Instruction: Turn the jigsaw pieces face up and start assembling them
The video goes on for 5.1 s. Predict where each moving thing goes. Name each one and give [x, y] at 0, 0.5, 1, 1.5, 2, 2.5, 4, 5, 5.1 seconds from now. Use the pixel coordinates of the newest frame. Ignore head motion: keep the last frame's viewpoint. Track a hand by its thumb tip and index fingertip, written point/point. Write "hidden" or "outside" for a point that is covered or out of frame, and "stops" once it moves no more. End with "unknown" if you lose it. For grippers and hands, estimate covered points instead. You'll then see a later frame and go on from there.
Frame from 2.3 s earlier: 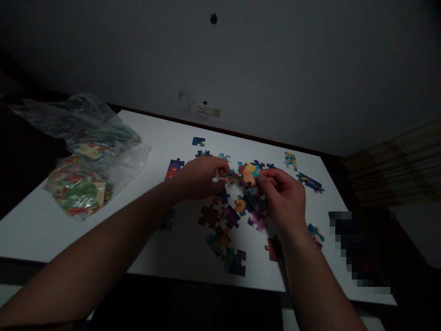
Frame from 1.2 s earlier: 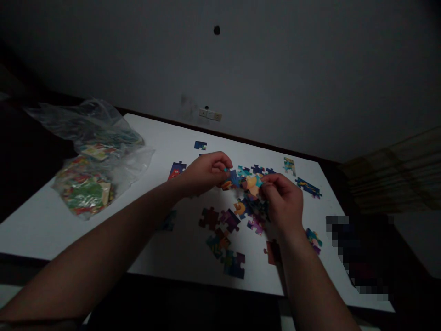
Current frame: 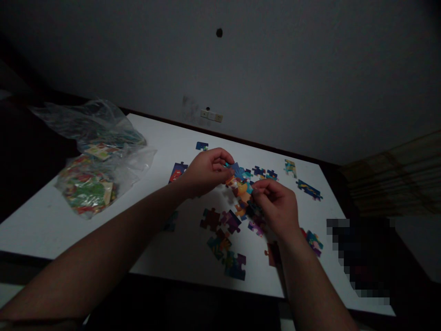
orange and yellow jigsaw piece: [245, 191] [240, 192] [240, 193] [238, 195] [239, 193] [240, 189] [222, 200] stops
blue jigsaw piece with brown and orange patch: [235, 175] [235, 176] [236, 176] [236, 177] [238, 176] [243, 174] [226, 187] stops
left hand: [236, 177]/[230, 165] [239, 177]/[233, 168] [241, 175]/[236, 167] [237, 193]/[238, 171] [240, 187]/[239, 171] [238, 191]/[238, 176] [219, 193]/[221, 188] [211, 166]/[205, 162] [211, 166]/[206, 161]
right hand: [252, 192]/[249, 192] [248, 193]/[247, 193] [247, 194]/[247, 195] [243, 191]/[241, 192] [241, 187]/[242, 189] [246, 184]/[244, 186] [246, 187]/[244, 191] [238, 201]/[233, 201] [237, 200]/[234, 199]

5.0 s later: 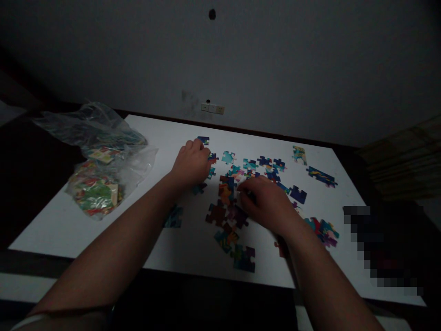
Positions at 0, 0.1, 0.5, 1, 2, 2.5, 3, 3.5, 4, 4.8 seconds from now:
navy and red jigsaw piece: [212, 157] [213, 158] [213, 157] [215, 167] [207, 154] [214, 159] [215, 160] [214, 156] stops
left hand: [213, 160]/[207, 156] [213, 160]/[208, 156] [215, 160]/[212, 152] [219, 167]/[222, 166] [206, 150]/[209, 148] [208, 156]/[216, 155] [209, 156]/[218, 156] [212, 157]/[218, 157] [218, 158]/[217, 154] [218, 159]/[215, 156]
right hand: [244, 193]/[239, 194] [243, 192]/[239, 192] [241, 189]/[237, 186] [241, 190]/[236, 187] [240, 190]/[236, 189] [257, 182]/[249, 181] unknown

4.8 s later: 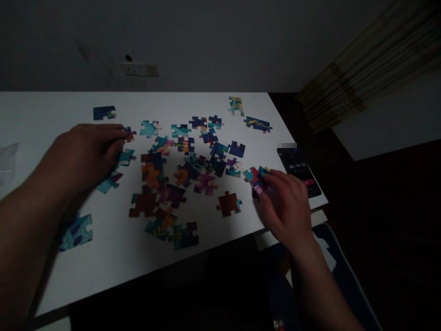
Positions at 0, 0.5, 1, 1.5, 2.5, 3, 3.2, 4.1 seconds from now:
left hand: [125, 138]/[131, 134] [138, 153]/[137, 133] [141, 160]/[146, 134] [139, 170]/[152, 168] [145, 190]/[144, 146] [125, 171]/[143, 153] [109, 156]/[126, 139] [139, 213]/[136, 206]
right hand: [263, 198]/[263, 180] [252, 191]/[251, 178] [248, 206]/[244, 194] [255, 188]/[254, 179] [254, 198]/[253, 186] [261, 191]/[253, 182] [264, 187]/[254, 179] [239, 187]/[244, 182]

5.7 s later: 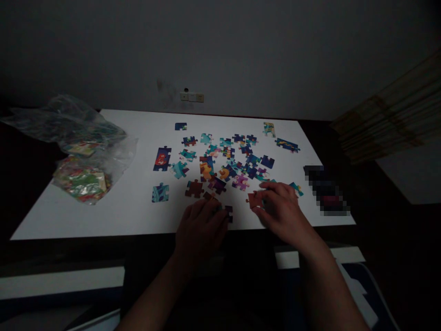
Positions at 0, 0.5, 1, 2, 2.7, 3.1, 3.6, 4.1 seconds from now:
orange and yellow jigsaw piece: [207, 171] [207, 171] [207, 171] [211, 168] [206, 165] [203, 168] [213, 152] [213, 149]
blue jigsaw piece with brown and orange patch: [207, 161] [207, 161] [207, 161] [209, 158] [201, 157] [195, 159] [209, 137] [211, 134]
brown jigsaw piece with teal tip: [255, 200] [252, 201] [229, 189] [196, 173] [196, 173] [197, 175] [198, 179] [203, 148]
left hand: [222, 218]/[225, 214] [223, 220]/[225, 216] [218, 216]/[220, 209] [213, 203]/[207, 181] [213, 205]/[207, 183] [210, 205]/[208, 185] [197, 185]/[200, 172] [212, 144]/[205, 149]
right hand: [256, 206]/[255, 199] [254, 206]/[249, 191] [234, 189]/[230, 185] [212, 171]/[212, 160] [206, 165]/[207, 159] [199, 161]/[205, 161] [213, 142]/[222, 144] [214, 140]/[222, 139]

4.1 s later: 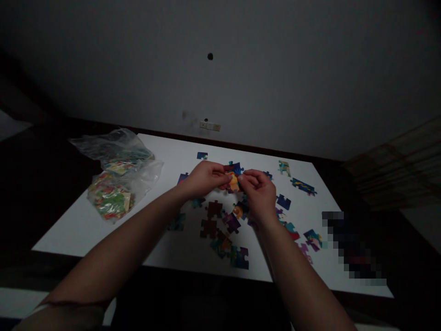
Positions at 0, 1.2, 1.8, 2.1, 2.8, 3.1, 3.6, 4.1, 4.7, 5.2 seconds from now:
brown jigsaw piece with teal tip: [226, 182] [218, 191] [223, 182] [224, 181] [224, 182] [225, 183] [223, 184] [222, 184] [222, 189] [222, 190]
left hand: [234, 179]/[227, 182] [220, 204]/[225, 195] [226, 187]/[224, 177] [228, 188]/[226, 179] [229, 189]/[226, 180] [229, 189]/[226, 180] [227, 191]/[226, 180] [223, 174]/[229, 176] [224, 170]/[228, 179] [226, 171]/[232, 183]

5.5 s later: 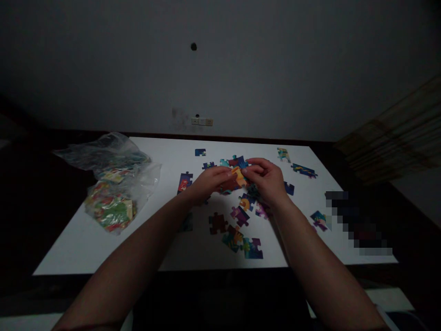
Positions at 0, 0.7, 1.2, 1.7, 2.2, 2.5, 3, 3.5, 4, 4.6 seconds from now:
orange and yellow jigsaw piece: [238, 177] [236, 169] [237, 169] [241, 169] [242, 170] stops
blue jigsaw piece with brown and orange patch: [238, 163] [242, 156] stops
brown jigsaw piece with teal tip: [228, 183] [223, 167] [224, 168] [226, 168] [226, 169] [227, 170] [225, 172] [229, 173] [229, 173] [225, 172]
left hand: [233, 175]/[233, 175] [232, 176]/[222, 157] [234, 177]/[223, 158] [235, 178]/[224, 159] [239, 179]/[228, 162] [239, 179]/[228, 163] [239, 178]/[227, 166] [231, 167]/[232, 168] [230, 165]/[233, 169] [239, 176]/[232, 170]
right hand: [240, 172]/[246, 164] [241, 166]/[246, 164] [243, 165]/[246, 161] [246, 165]/[252, 159] stops

